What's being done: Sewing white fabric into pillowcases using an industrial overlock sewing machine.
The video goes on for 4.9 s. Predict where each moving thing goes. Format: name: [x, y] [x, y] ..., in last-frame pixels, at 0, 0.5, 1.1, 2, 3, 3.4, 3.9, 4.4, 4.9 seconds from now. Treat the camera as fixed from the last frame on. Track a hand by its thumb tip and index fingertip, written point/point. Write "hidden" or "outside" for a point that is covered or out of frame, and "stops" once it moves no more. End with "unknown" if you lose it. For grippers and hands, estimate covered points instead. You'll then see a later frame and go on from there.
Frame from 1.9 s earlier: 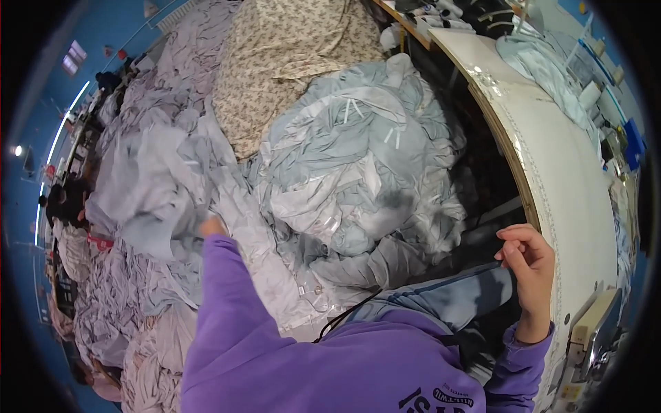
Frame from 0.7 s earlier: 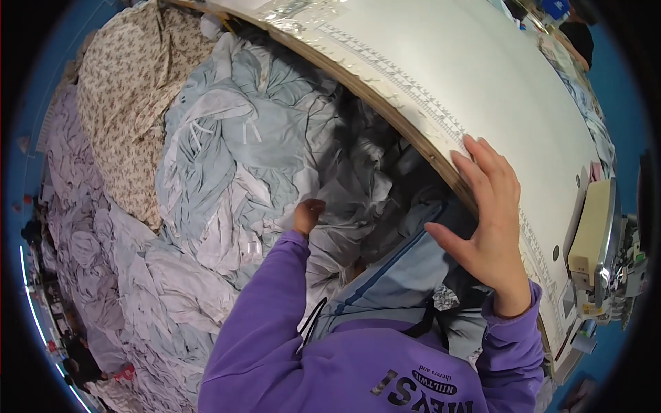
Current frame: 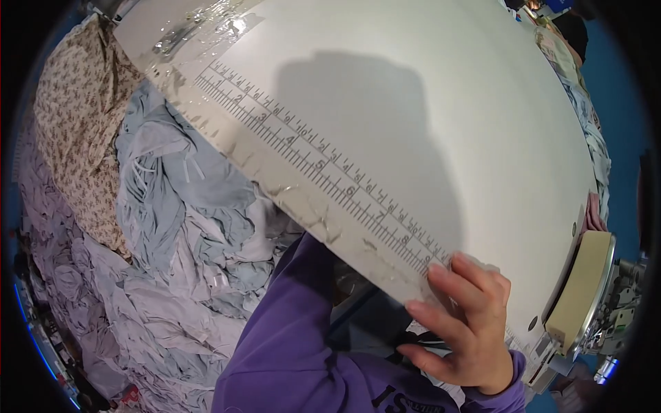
pale blue-white fabric piece with ties: [310, 215] [300, 221] [185, 277] [136, 196] [154, 171] [202, 212] [131, 278] [207, 257] [101, 236]
left hand: [342, 200]/[344, 192] [348, 257]/[355, 248] unknown
right hand: [408, 349]/[415, 306] [419, 331]/[420, 297] outside/[295, 407] outside/[478, 410] [551, 396]/outside unknown

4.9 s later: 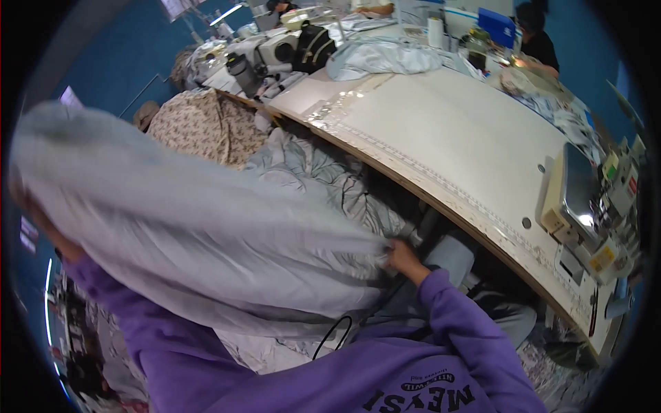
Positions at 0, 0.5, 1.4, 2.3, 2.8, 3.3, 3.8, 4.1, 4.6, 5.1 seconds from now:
pale blue-white fabric piece with ties: [207, 237] [371, 166] [458, 255] [423, 265] [407, 259] [464, 272] [604, 163] [464, 236] [543, 252] [560, 259]
right hand: [384, 249]/[382, 247] [424, 214]/[409, 209] [486, 349]/[500, 348] [517, 332]/[521, 328] [483, 296]/[482, 278] unknown

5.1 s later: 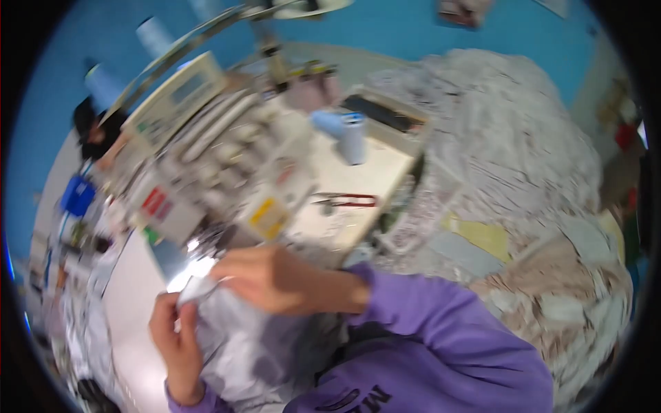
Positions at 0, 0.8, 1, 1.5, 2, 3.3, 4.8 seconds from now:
pale blue-white fabric piece with ties: [248, 346] [235, 341] [234, 341] [234, 339] [231, 350] [229, 339] [185, 325]
left hand: [192, 305]/[189, 305] [213, 290]/[208, 279] [215, 287]/[210, 278] [213, 276]/[209, 267] [250, 301]/[256, 280] [214, 306]/[219, 288] [116, 355]/[113, 356]
right hand: [229, 288]/[215, 274] [237, 267]/[244, 262] [233, 259]/[241, 259] [232, 250]/[236, 244] [298, 334]/[280, 328] [254, 291]/[260, 297] [247, 287]/[261, 293]

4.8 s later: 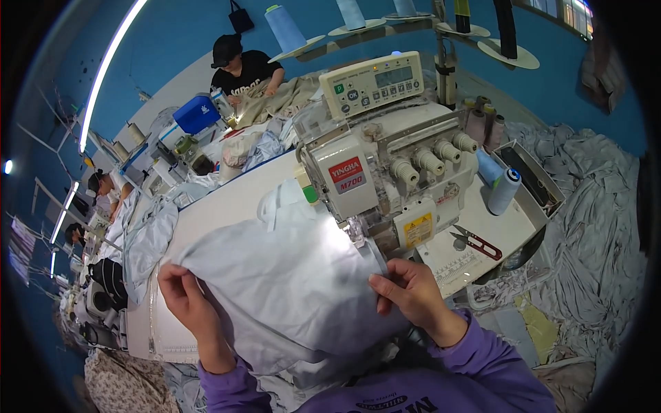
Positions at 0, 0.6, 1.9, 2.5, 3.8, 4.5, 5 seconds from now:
pale blue-white fabric piece with ties: [289, 284] [272, 267] [292, 287] [291, 279] [279, 271] [291, 286] [297, 288]
left hand: [184, 272]/[180, 271] [131, 175]/[134, 177] [181, 225]/[177, 224] [278, 333]/[268, 321] [162, 193]/[157, 190] [227, 312]/[224, 307] [258, 314]/[233, 282]

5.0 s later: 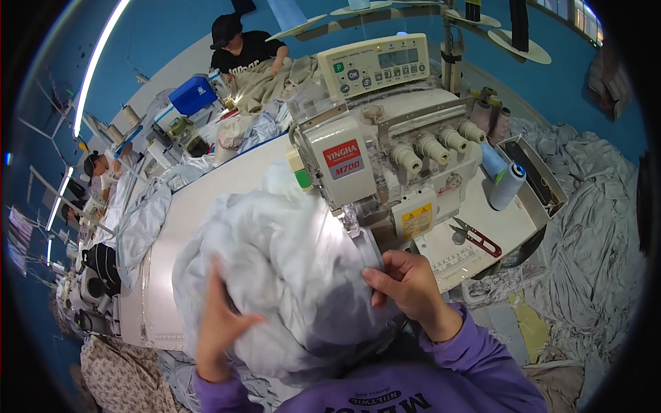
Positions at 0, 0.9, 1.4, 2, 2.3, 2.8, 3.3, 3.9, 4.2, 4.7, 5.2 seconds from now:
pale blue-white fabric piece with ties: [284, 279] [253, 246] [267, 271] [279, 286] [283, 284] [275, 271] [262, 244] [235, 212] [223, 201] [245, 247] [235, 252]
left hand: [245, 305]/[219, 271] [131, 132]/[130, 123] [268, 318]/[267, 285] [189, 224]/[190, 216] [267, 295]/[259, 270] [198, 201]/[196, 190] [173, 141]/[172, 125] [129, 67]/[128, 57] [108, 48]/[107, 38] [317, 246]/[323, 214] [357, 280]/[360, 268]
right hand: [365, 275]/[370, 282] [366, 274]/[375, 277] [364, 276]/[370, 281] [366, 273]/[372, 278] [366, 274]/[368, 282] [367, 273]/[373, 278] [368, 274]/[375, 276] [368, 275]/[375, 277] [367, 275]/[375, 279] [370, 276]/[373, 280] [392, 313]/[381, 293]

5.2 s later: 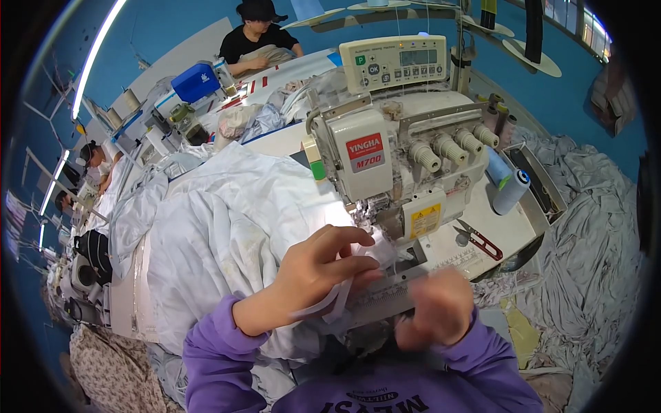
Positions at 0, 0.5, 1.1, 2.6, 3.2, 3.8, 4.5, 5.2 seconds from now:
pale blue-white fabric piece with ties: [243, 243] [252, 234] [255, 234] [267, 288] [244, 281] [245, 270] [252, 264] [254, 265]
left hand: [366, 276]/[371, 264] [345, 285]/[362, 262] [329, 277]/[351, 256] [302, 237]/[311, 214] [299, 241]/[315, 227] [308, 260]/[322, 243] [337, 273]/[358, 249] [322, 271]/[345, 239]
right hand: [399, 310]/[390, 290] [391, 273]/[381, 263] [391, 269]/[382, 259] [455, 350]/[449, 348] [368, 333]/[368, 320] [365, 313]/[363, 295] [373, 309]/[374, 310] [382, 295]/[383, 297]

